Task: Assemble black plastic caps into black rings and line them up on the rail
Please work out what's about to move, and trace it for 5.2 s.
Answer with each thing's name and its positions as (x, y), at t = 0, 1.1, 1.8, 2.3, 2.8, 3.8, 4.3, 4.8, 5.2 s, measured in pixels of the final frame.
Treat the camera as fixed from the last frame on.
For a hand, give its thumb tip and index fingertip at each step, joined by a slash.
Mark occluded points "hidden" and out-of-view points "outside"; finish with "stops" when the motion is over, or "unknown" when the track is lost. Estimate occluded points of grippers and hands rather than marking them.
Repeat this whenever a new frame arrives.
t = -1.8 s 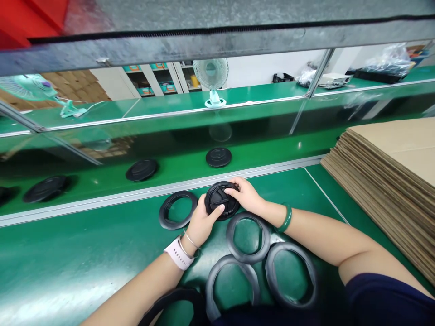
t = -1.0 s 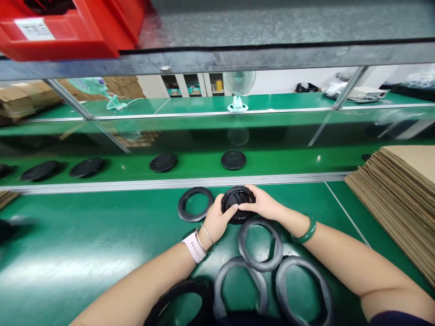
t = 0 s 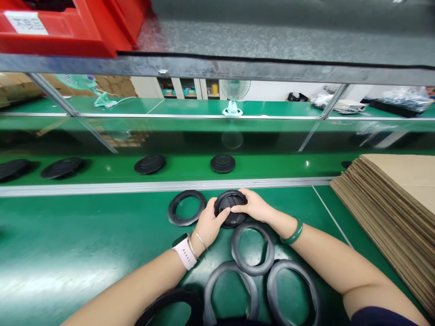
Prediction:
black ring with fitted cap: (230, 208) (275, 163) (271, 163) (261, 164) stops
black plastic ring: (187, 207) (233, 205) (232, 203) (234, 204) (232, 202) (229, 204) (234, 206) (233, 202) (233, 202)
black plastic cap: hidden hidden hidden (334, 166) (330, 165) (258, 196) (254, 189) (234, 202) (234, 202)
left hand: (229, 208)/(224, 202) (224, 207)/(225, 199) (224, 208)/(221, 188) (225, 206)/(225, 196) (226, 209)/(223, 194) (233, 220)/(225, 207) (234, 228)/(227, 217) (236, 219)/(227, 202) (236, 219)/(227, 203)
right hand: (230, 210)/(233, 198) (271, 172)/(274, 162) (279, 174)/(275, 161) (315, 163)/(319, 157) (312, 158)/(315, 158) (259, 199)/(255, 190) (254, 187)/(254, 188) (234, 202)/(233, 201) (235, 206)/(233, 204)

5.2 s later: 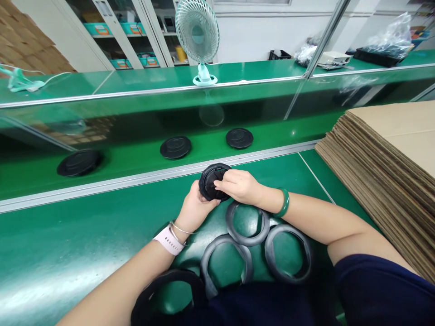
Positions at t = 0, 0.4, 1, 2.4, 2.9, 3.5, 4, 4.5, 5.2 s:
black plastic ring: (215, 183) (214, 183) (215, 184) (219, 181) (217, 187) (219, 188) (216, 188) (229, 166) (279, 125)
black plastic cap: (217, 183) (214, 184) (215, 184) (219, 181) (217, 187) (219, 188) (216, 188) (229, 166) (279, 125)
black plastic ring: (247, 222) (247, 222) (247, 222) (247, 222) (247, 222) (247, 222) (247, 222) (247, 222) (239, 196)
left hand: (222, 200)/(210, 185) (222, 200)/(211, 185) (222, 200)/(211, 186) (222, 200)/(209, 183) (216, 192)/(209, 179) (214, 189)/(207, 180) (213, 189)/(208, 180) (212, 188)/(206, 180) (227, 217)/(234, 206)
right hand: (218, 187)/(216, 185) (217, 186)/(217, 185) (217, 187)/(217, 186) (224, 170)/(222, 161) (219, 177)/(225, 175) (217, 184)/(220, 175) (217, 190)/(219, 175) (230, 166)/(234, 155) (252, 150)/(253, 140)

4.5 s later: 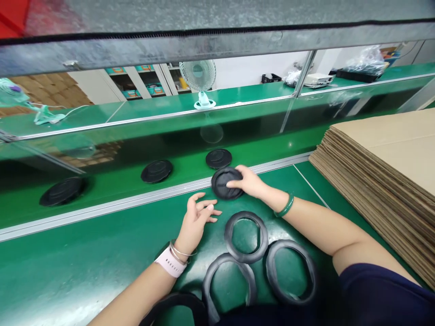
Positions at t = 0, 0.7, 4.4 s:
black plastic ring: (227, 183) (269, 145) (269, 145)
black plastic cap: (227, 183) (269, 145) (269, 145)
black plastic ring: (246, 236) (239, 211) hidden
left hand: (213, 204)/(207, 196) (229, 233)/(235, 221) unknown
right hand: (230, 181)/(234, 171) (250, 165)/(251, 155) (240, 171)/(237, 170)

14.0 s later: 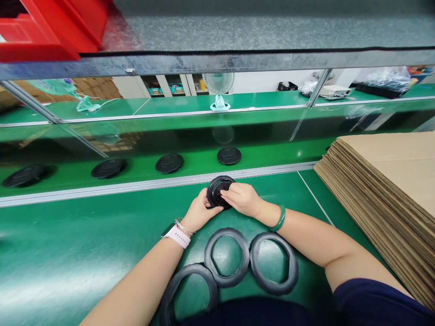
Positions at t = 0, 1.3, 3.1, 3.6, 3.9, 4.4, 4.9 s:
left hand: (224, 208)/(217, 194) (224, 209)/(217, 194) (222, 204)/(213, 192) (223, 205)/(214, 193) (223, 205)/(214, 193) (221, 204)/(214, 194) (217, 200)/(213, 194)

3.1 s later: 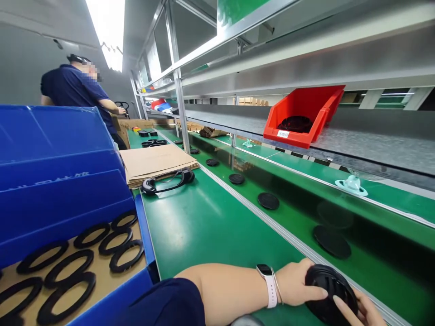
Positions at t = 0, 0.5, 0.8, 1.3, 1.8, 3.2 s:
left hand: (331, 301)/(316, 272) (332, 304)/(316, 273) (332, 304)/(316, 273) (328, 300)/(318, 275) (323, 288)/(319, 275) (324, 282)/(320, 271)

